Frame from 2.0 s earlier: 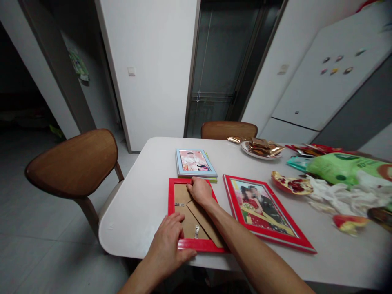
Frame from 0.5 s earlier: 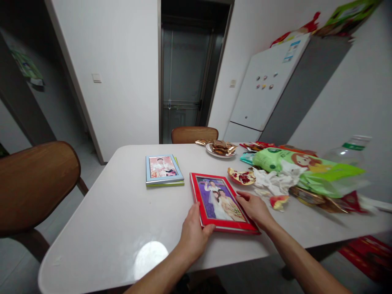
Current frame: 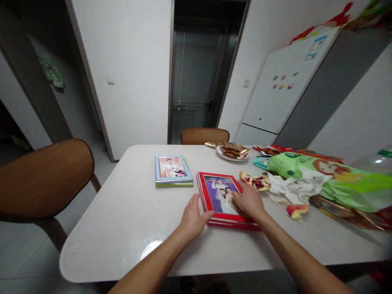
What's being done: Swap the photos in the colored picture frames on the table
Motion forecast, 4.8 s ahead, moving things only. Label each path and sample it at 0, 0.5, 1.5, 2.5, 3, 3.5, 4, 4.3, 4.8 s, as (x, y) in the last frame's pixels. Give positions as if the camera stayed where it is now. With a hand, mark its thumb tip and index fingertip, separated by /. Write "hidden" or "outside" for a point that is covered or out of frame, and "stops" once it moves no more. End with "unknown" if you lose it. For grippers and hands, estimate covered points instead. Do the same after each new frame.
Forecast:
light blue picture frame: (173, 168) (172, 170) (158, 221) (165, 227) (159, 227) stops
brown backing board with stand: hidden hidden (149, 223) (158, 228) (151, 228) (154, 227) (151, 227) (153, 228) (154, 226)
left hand: (209, 211)/(199, 193) (163, 195)/(160, 193) (176, 258)/(182, 236) (147, 246)/(147, 224) (137, 229)/(145, 217) (139, 222)/(145, 219) (137, 227)/(141, 214) stops
right hand: (232, 189)/(233, 181) (170, 188)/(168, 181) (181, 222)/(189, 203) (179, 214)/(176, 214) (164, 236)/(156, 231) (159, 251)/(151, 248) (158, 230)/(154, 226) (176, 217)/(177, 203) (165, 240)/(165, 222)

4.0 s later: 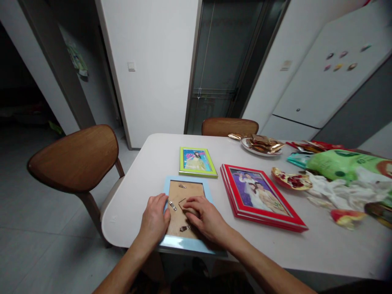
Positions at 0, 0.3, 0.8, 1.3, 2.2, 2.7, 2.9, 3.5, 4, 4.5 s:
light blue picture frame: (189, 212) (190, 212) (189, 211) (193, 238) (199, 210) (201, 210) (199, 210) stops
brown backing board with stand: (187, 210) (188, 211) (189, 209) (186, 202) (147, 208) (138, 208) stops
pink portrait photo with cream printed back: hidden hidden hidden hidden (197, 209) (192, 194) (168, 195) (167, 205) (168, 185) (203, 209)
left hand: (166, 208)/(170, 198) (167, 208)/(168, 197) (167, 207)/(169, 195) (172, 197)/(170, 188) (144, 201)/(140, 187) (192, 220)/(199, 197) (157, 205)/(154, 187) (155, 224)/(157, 206) (163, 206)/(166, 189) (179, 218)/(174, 200)
right hand: (188, 214)/(184, 210) (204, 204)/(204, 192) (195, 224)/(193, 207) (195, 213)/(192, 199) (221, 206)/(220, 187) (216, 201)/(220, 185) (218, 204)/(219, 189) (204, 205)/(202, 191) (184, 194)/(186, 180) (214, 200)/(211, 185)

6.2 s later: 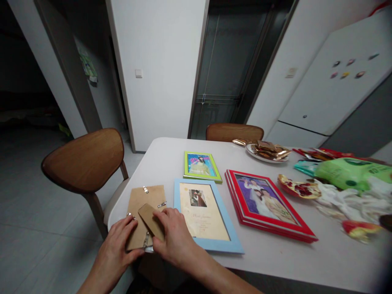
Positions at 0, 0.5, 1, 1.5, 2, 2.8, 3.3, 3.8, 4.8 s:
brown backing board with stand: (147, 215) (202, 210) (205, 206) (202, 206) (201, 207) (198, 208) (199, 203) (201, 203) (207, 205)
left hand: (141, 245)/(139, 222) (195, 238)/(193, 217) (196, 235)/(195, 221) (198, 255)/(194, 226) (198, 254)/(193, 227) (194, 250)/(192, 232) (194, 250)/(193, 228) (194, 249)/(192, 229) (193, 247)/(191, 233)
right hand: (155, 240)/(152, 216) (220, 233)/(210, 216) (218, 235)/(210, 220) (214, 206)/(211, 203) (206, 201)/(202, 197) (193, 183)/(195, 184) (184, 204)/(182, 207) (193, 211)/(186, 211) (203, 237)/(197, 236)

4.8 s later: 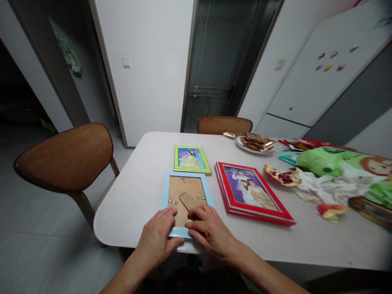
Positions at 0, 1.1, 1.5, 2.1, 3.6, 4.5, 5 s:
light blue picture frame: (188, 202) (258, 183) (256, 186) (253, 188) stops
lime green picture frame: (191, 159) (191, 159) (191, 159) (192, 158) (175, 192) (185, 200) (184, 200)
brown backing board with stand: hidden hidden hidden hidden (176, 192) (184, 199) (183, 200)
left hand: (180, 240)/(179, 226) (243, 195)/(229, 174) (228, 189)/(227, 175) (194, 181)/(191, 167) (167, 213)/(152, 192) (173, 233)/(173, 219) (174, 234)/(173, 227)
right hand: (189, 230)/(184, 229) (272, 182)/(266, 176) unknown

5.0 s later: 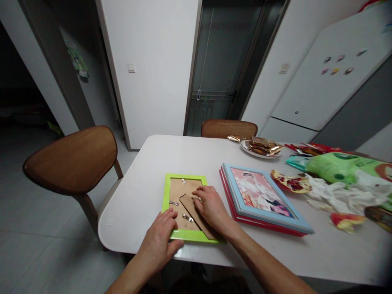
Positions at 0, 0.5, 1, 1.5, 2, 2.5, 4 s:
lime green picture frame: (189, 206) (188, 205) (189, 206) (189, 206) (195, 227) (191, 206) (194, 206)
brown backing board with stand: (188, 205) (187, 203) (188, 206) (188, 204) (185, 194) (142, 199) (141, 203)
blue photo of woman in yellow dress: hidden hidden hidden hidden hidden (190, 206) (160, 199)
left hand: (179, 241)/(179, 233) (179, 241)/(179, 233) (179, 241)/(178, 234) (179, 242)/(181, 232) (174, 205)/(171, 195) (133, 204)/(136, 201) (141, 214)/(140, 199)
right hand: (194, 198)/(191, 195) (175, 195)/(176, 197) (186, 184)/(183, 181) (192, 215)/(190, 203) (190, 207)/(187, 194) (210, 207)/(209, 195) (213, 206)/(211, 193)

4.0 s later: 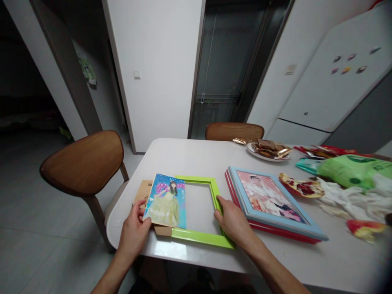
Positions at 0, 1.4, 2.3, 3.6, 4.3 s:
brown backing board with stand: (143, 194) (143, 194) (143, 194) (160, 190) (206, 208)
blue photo of woman in yellow dress: (166, 201) (201, 209) (199, 206) (201, 198) hidden
left hand: (148, 216)/(147, 201) (173, 211)/(167, 195) (180, 232)/(181, 216) (156, 215)/(154, 192) (211, 245)/(204, 211)
right hand: (219, 209)/(217, 196) (216, 204)/(208, 190) (211, 194)/(209, 192) (181, 222)/(175, 199) (232, 224)/(221, 208)

